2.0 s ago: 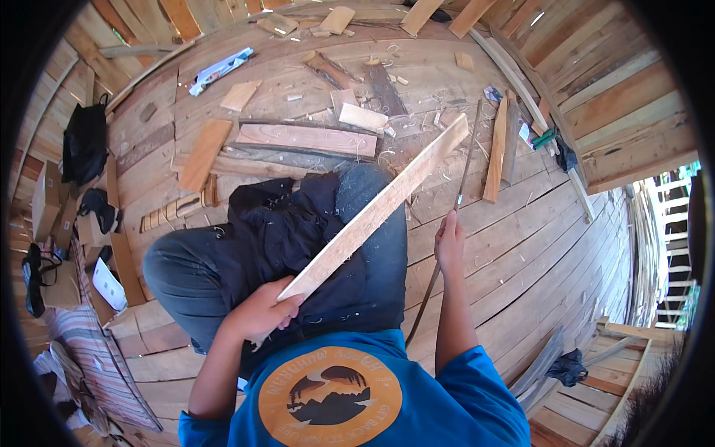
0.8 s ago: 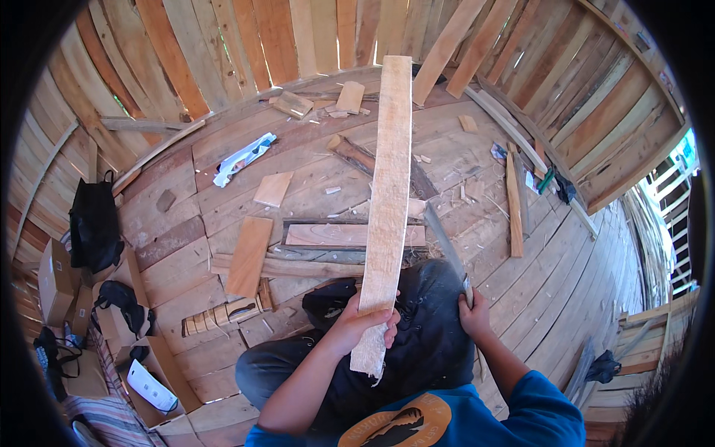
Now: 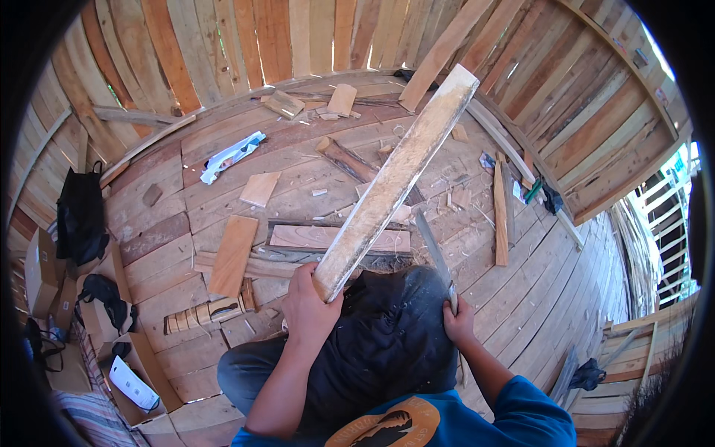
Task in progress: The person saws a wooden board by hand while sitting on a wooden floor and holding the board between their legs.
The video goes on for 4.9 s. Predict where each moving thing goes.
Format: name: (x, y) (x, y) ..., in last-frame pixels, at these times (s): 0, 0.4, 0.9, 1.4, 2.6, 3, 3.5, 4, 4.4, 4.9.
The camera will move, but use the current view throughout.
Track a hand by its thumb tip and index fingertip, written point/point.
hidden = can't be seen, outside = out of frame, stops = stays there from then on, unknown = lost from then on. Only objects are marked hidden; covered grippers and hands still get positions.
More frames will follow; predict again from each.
long pale wooden board: (398, 177) (401, 181) (407, 181) (419, 196) (429, 303) (428, 302) (428, 304) (426, 303) stops
hand saw with long wooden handle: (451, 288) (451, 289) (450, 289) (458, 287) (488, 296) (494, 289) (499, 286) (473, 299) (468, 306) (479, 298)
left hand: (338, 289)/(314, 267) (330, 287)/(310, 264) (333, 287)/(314, 265) (357, 304)/(347, 278) (362, 348)/(370, 326) (364, 349)/(369, 330) (369, 351)/(371, 333) stops
right hand: (445, 303)/(450, 305) (445, 302)/(450, 305) (446, 303)/(448, 306) (453, 301)/(459, 298) (493, 313)/(497, 313) (495, 306)/(499, 304) (498, 307)/(505, 294) (478, 322)/(482, 305) (477, 327)/(479, 309) (488, 318)/(489, 302)

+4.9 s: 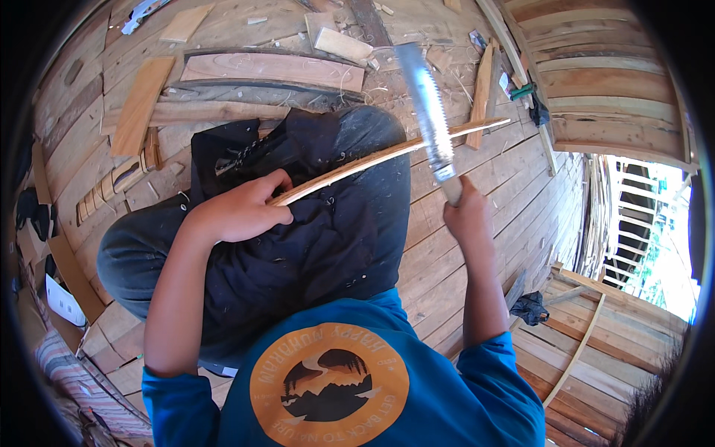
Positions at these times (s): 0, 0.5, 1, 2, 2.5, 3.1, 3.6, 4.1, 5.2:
long pale wooden board: (369, 161) (372, 160) (371, 159) (368, 161) (366, 164) (365, 162) (367, 164) (362, 163) (360, 134)
hand saw with long wooden handle: (445, 173) (438, 175) (429, 181) (425, 174) (444, 171) (429, 181) (468, 174) (397, 204) (381, 195)
left hand: (287, 217)/(289, 194) (292, 216)/(288, 196) (286, 217)/(286, 194) (293, 215)/(287, 195) (293, 218)/(286, 196) (293, 218)/(286, 196) (294, 219)/(287, 199) (290, 219)/(287, 198) (306, 237)/(282, 222)
right hand: (452, 202)/(457, 182) (438, 207)/(447, 183) (439, 210)/(447, 183) (429, 213)/(440, 189) (449, 202)/(458, 174) (442, 218)/(446, 185) (464, 211)/(469, 190) (413, 236)/(414, 210) (381, 212)/(392, 215)

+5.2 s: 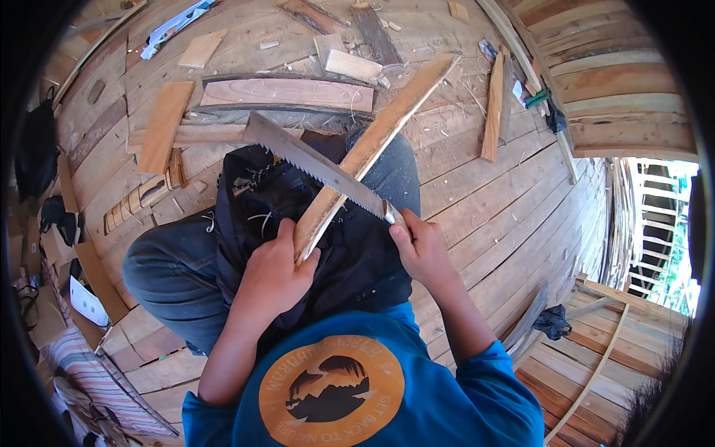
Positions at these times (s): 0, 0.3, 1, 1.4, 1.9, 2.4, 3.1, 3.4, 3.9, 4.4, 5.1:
long pale wooden board: (364, 154) (379, 171) (382, 168) (378, 168) (381, 175) (378, 180) (372, 174) (370, 174) stops
hand saw with long wooden handle: (389, 212) (401, 214) (403, 198) (423, 183) (408, 194) (423, 181) (422, 176) (399, 186) (438, 147) (439, 139) (437, 146)
left hand: (316, 253)/(294, 239) (322, 269)/(304, 247) (319, 274)/(307, 245) (319, 276)/(305, 247) (317, 280)/(304, 254) (320, 284)/(307, 252) (319, 280)/(306, 249) (317, 278)/(306, 251) (318, 278)/(305, 250) (319, 277)/(307, 248) (312, 278)/(305, 248)
right hand: (387, 228)/(401, 231) (402, 228)/(422, 230) (403, 212)/(429, 212) (429, 185)/(450, 198) (407, 204)/(428, 215) (422, 190)/(447, 199) (423, 180)/(449, 188) (406, 192)/(434, 199) (434, 167)/(456, 179) (435, 157)/(457, 170) (432, 156)/(453, 167)

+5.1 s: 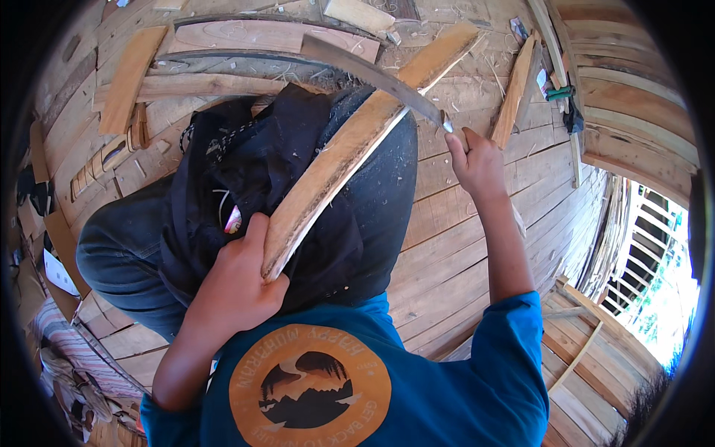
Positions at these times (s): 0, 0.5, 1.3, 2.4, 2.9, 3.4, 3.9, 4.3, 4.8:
long pale wooden board: (353, 145) (353, 143) (351, 143) (364, 135) (361, 135) (371, 131) (361, 147) (357, 151) (359, 160)
hand saw with long wooden handle: (446, 123) (434, 116) (424, 111) (480, 92) (470, 95) (492, 98) (419, 144) (443, 117) (498, 102)
left hand: (272, 274)/(266, 236) (275, 274)/(267, 241) (276, 277)/(266, 242) (279, 279)/(269, 243) (273, 283)/(265, 247) (270, 288)/(269, 256) (261, 308)/(273, 258) (265, 307)/(279, 260) (264, 305)/(283, 246)
right hand: (438, 136)/(459, 151) (428, 137)/(452, 153) (423, 124)/(450, 138) (470, 108)/(484, 127) (467, 112)/(480, 128) (495, 108)/(492, 131) (423, 156)/(444, 178) (443, 135)/(466, 156) (497, 111)/(502, 142)

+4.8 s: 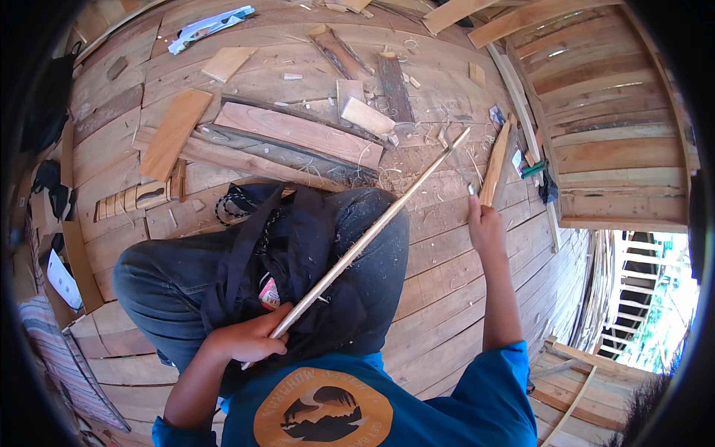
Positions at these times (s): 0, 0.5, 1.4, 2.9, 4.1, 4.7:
long pale wooden board: (363, 242) (369, 240) (369, 246) (369, 242) (357, 222) (359, 227)
hand saw with long wooden handle: (470, 190) (433, 204) (428, 216) (458, 189) (401, 215) (381, 214)
left hand: (281, 351)/(300, 307) (282, 347)/(289, 325) (286, 345)/(288, 319) (281, 347)/(288, 322) (275, 322)/(280, 312) (266, 317)/(288, 312)
right hand: (469, 198)/(475, 222) (433, 214)/(447, 230) (430, 224)/(452, 234) (458, 195)/(466, 209) (401, 226)/(392, 236) (379, 228)/(384, 241)

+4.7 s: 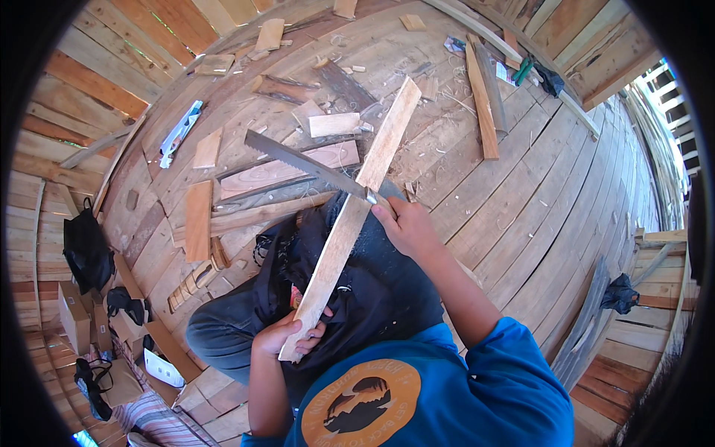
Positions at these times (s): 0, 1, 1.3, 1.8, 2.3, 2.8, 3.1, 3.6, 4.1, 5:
long pale wooden board: (352, 218) (345, 227) (348, 227) (345, 228) (345, 228) (342, 225) (340, 226) (345, 224) (366, 234) (363, 233)
hand saw with long wooden handle: (371, 197) (374, 191) (380, 187) (369, 213) (374, 193) (384, 163) (388, 154) (414, 123) (376, 205) (406, 177)
left hand: (296, 321)/(327, 314) (325, 329)/(331, 311) (329, 333)/(332, 314) (327, 336)/(330, 318) (327, 339)/(330, 318) (328, 338)/(331, 316) (326, 343)/(330, 318) (326, 342)/(330, 318) (327, 362)/(333, 337) (332, 350)/(339, 329)
right hand: (371, 210)/(391, 218) (378, 200)/(416, 197) (380, 197)/(418, 195) (372, 223)/(411, 217) (377, 202)/(412, 201) (385, 170)/(419, 173) (395, 167)/(430, 170) (410, 131)/(444, 148) (383, 213)/(420, 207) (408, 189)/(442, 192)

